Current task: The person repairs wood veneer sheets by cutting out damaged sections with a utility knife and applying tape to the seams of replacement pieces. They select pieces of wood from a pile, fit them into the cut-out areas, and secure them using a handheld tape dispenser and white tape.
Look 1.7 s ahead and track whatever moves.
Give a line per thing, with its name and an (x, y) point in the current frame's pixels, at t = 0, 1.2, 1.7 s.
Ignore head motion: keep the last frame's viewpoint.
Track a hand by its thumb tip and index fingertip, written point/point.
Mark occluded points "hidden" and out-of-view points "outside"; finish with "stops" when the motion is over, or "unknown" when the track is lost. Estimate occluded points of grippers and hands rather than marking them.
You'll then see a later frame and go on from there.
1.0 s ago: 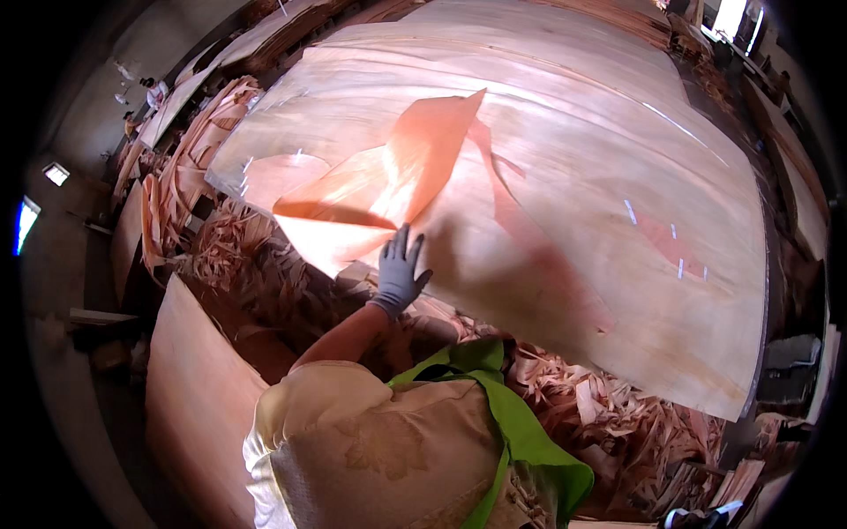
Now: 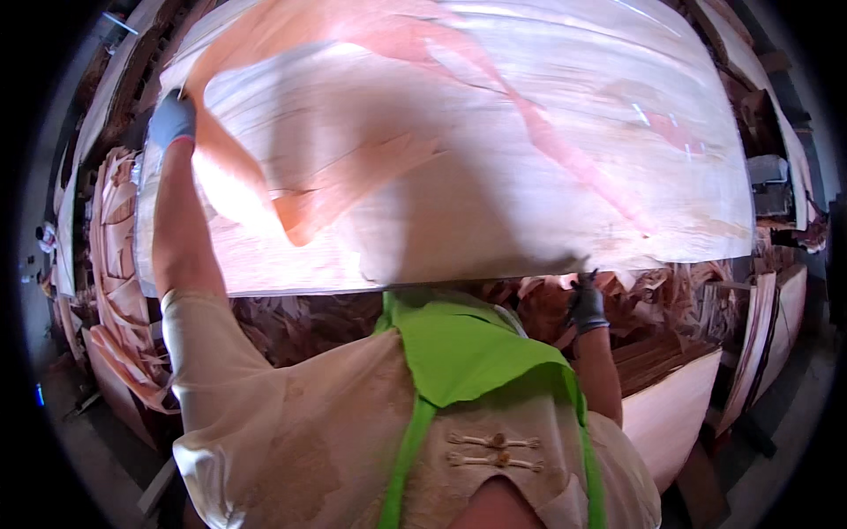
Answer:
large pale veneer sheet: (450, 152) (426, 132) (417, 84)
curled orange veneer strip: (209, 73) (258, 157) (258, 157)
dark utility knife: (585, 282) (608, 223) (596, 170)
left hand: (184, 97)/(172, 95) (271, 289)/(284, 288) (237, 190)/(237, 197)
right hand: (576, 270)/(570, 269) (613, 194)/(615, 209) (599, 140)/(586, 146)

